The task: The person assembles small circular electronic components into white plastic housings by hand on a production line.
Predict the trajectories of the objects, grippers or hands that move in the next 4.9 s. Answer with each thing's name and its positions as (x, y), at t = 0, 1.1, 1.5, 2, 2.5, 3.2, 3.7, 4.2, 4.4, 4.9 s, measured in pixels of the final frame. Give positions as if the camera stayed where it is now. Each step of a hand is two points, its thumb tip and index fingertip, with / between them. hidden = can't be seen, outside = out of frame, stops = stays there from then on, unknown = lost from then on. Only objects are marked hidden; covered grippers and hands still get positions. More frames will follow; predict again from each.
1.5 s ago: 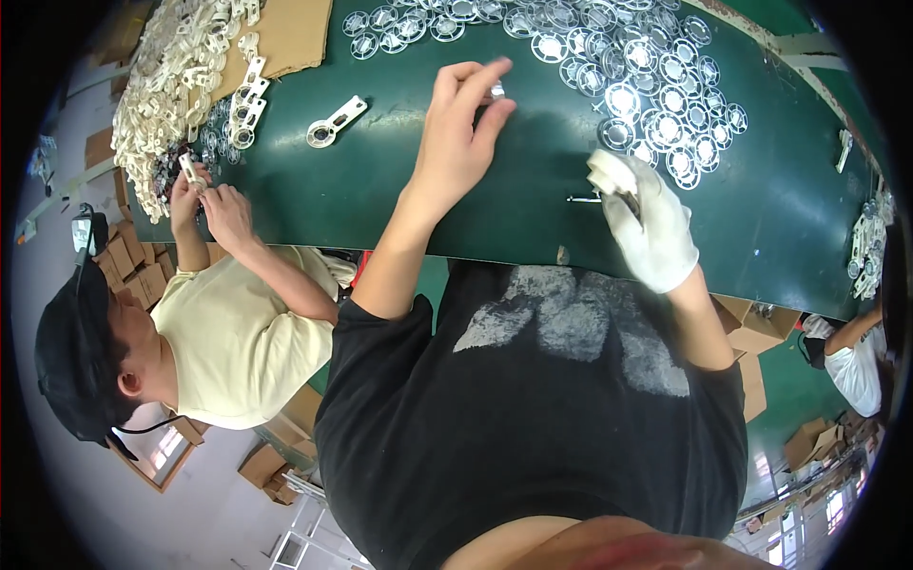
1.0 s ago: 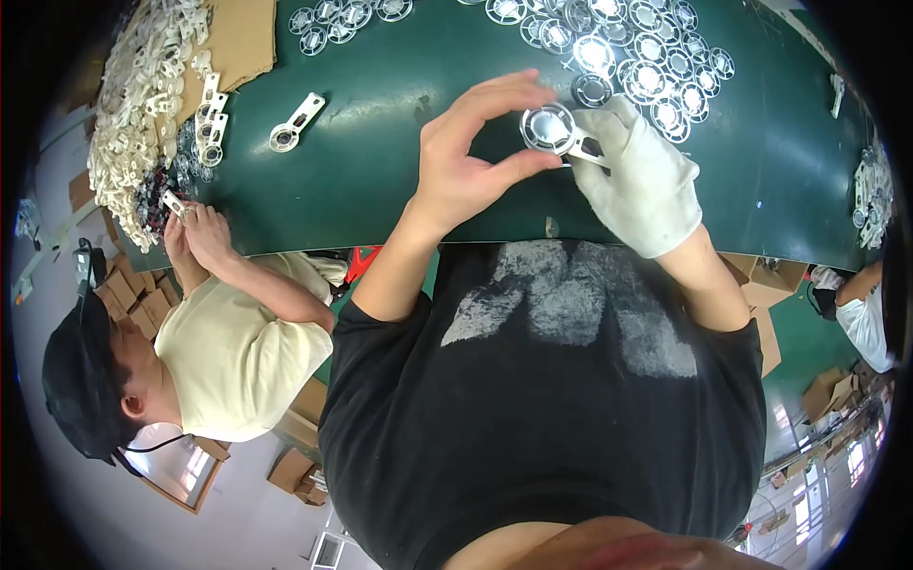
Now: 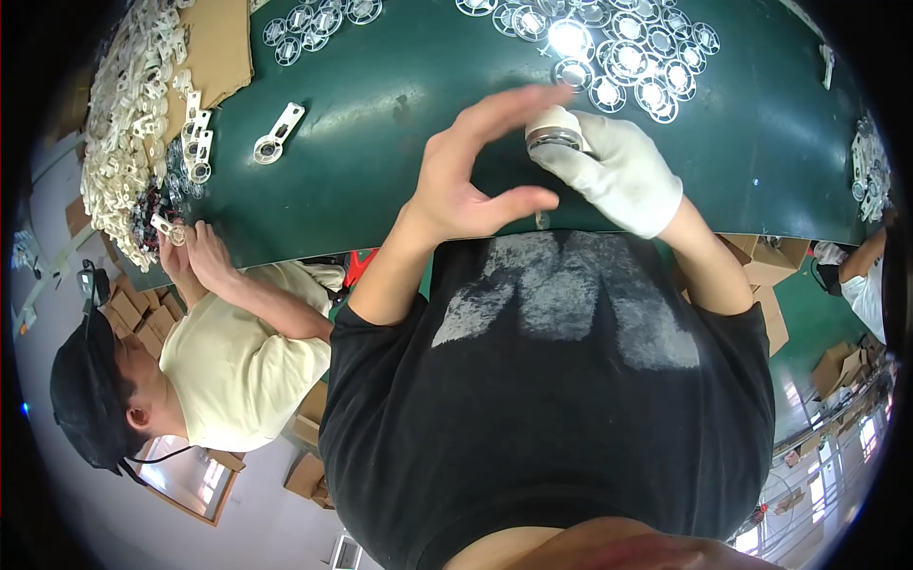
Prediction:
white plastic fan housing: (278, 134) (274, 135) (542, 122) (629, 111) (564, 130) (566, 138) (568, 138) (558, 130) (560, 140) hidden
round chrome grille: (529, 23) (529, 23) (529, 23) (515, 31) (543, 117) (546, 128) (548, 126) (550, 144) (546, 147) hidden
left hand: (560, 192)/(550, 103) (282, 145)/(256, 125) (499, 114)/(512, 79) (521, 38)/(515, 23) (548, 116)/(541, 82) (553, 159)/(556, 94) (554, 160)/(563, 97) (558, 153)/(577, 107) (563, 154)/(582, 120) outside
right hand: (533, 158)/(537, 163) (574, 136)/(567, 109) (551, 132)/(546, 88) (617, 119)/(633, 105) (562, 131)/(574, 120) (569, 140)/(580, 125) (565, 137)/(577, 123) (533, 156)/(530, 136) (530, 157)/(533, 134) (555, 156)/(550, 114)

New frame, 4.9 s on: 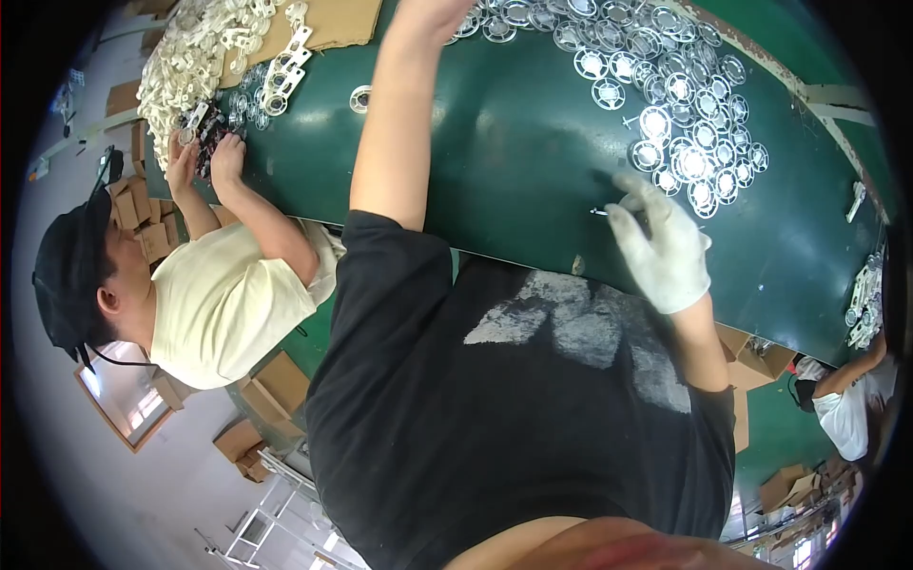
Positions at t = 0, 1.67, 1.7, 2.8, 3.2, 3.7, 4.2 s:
white plastic fan housing: (365, 98) (645, 202) (644, 202) (633, 198) hidden hidden hidden
round chrome grille: (609, 94) (633, 186) (632, 186) (622, 197) hidden hidden hidden
bunch of white plastic fan housings: (284, 73) (284, 73) (284, 73) (284, 73) (284, 73) (309, 44) (403, 112)
left hand: outside (625, 213)/(640, 172) (626, 213)/(641, 170) (631, 205)/(646, 189) outside (332, 52)/(301, 42) (412, 132)/(379, 80)
right hand: (615, 215)/(623, 179) (636, 207)/(650, 199) (636, 207)/(650, 199) (608, 206)/(610, 188) (627, 215)/(630, 182) (600, 237)/(599, 213) (595, 232)/(595, 210)

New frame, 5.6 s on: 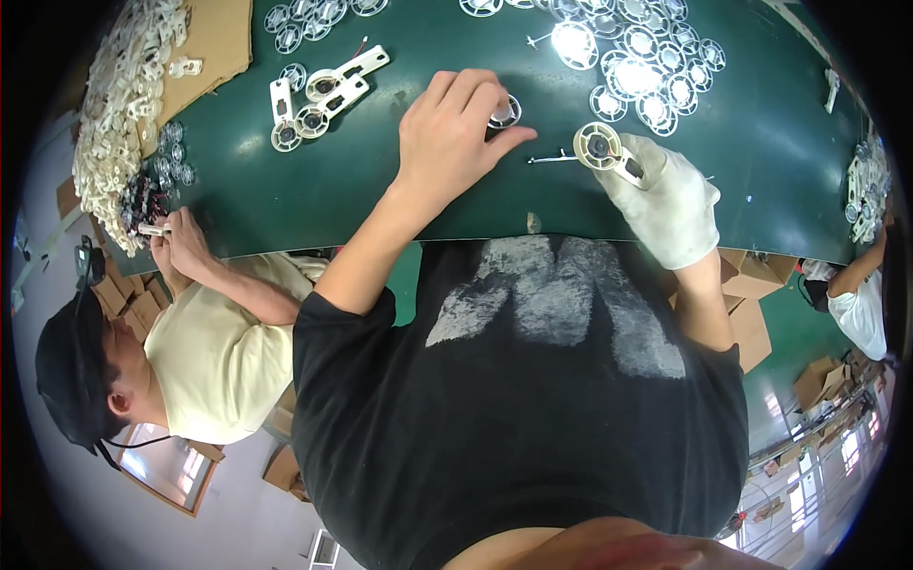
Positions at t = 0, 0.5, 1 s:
white plastic fan housing: (608, 152) (591, 145) (598, 169)
round chrome grille: (502, 110) (566, 140) (569, 183)
left hand: (512, 127)/(509, 94) (566, 164)/(578, 110) (572, 186)/(586, 152)
right hand: (601, 165)/(616, 143) (604, 147)/(600, 127) (569, 184)/(577, 183)

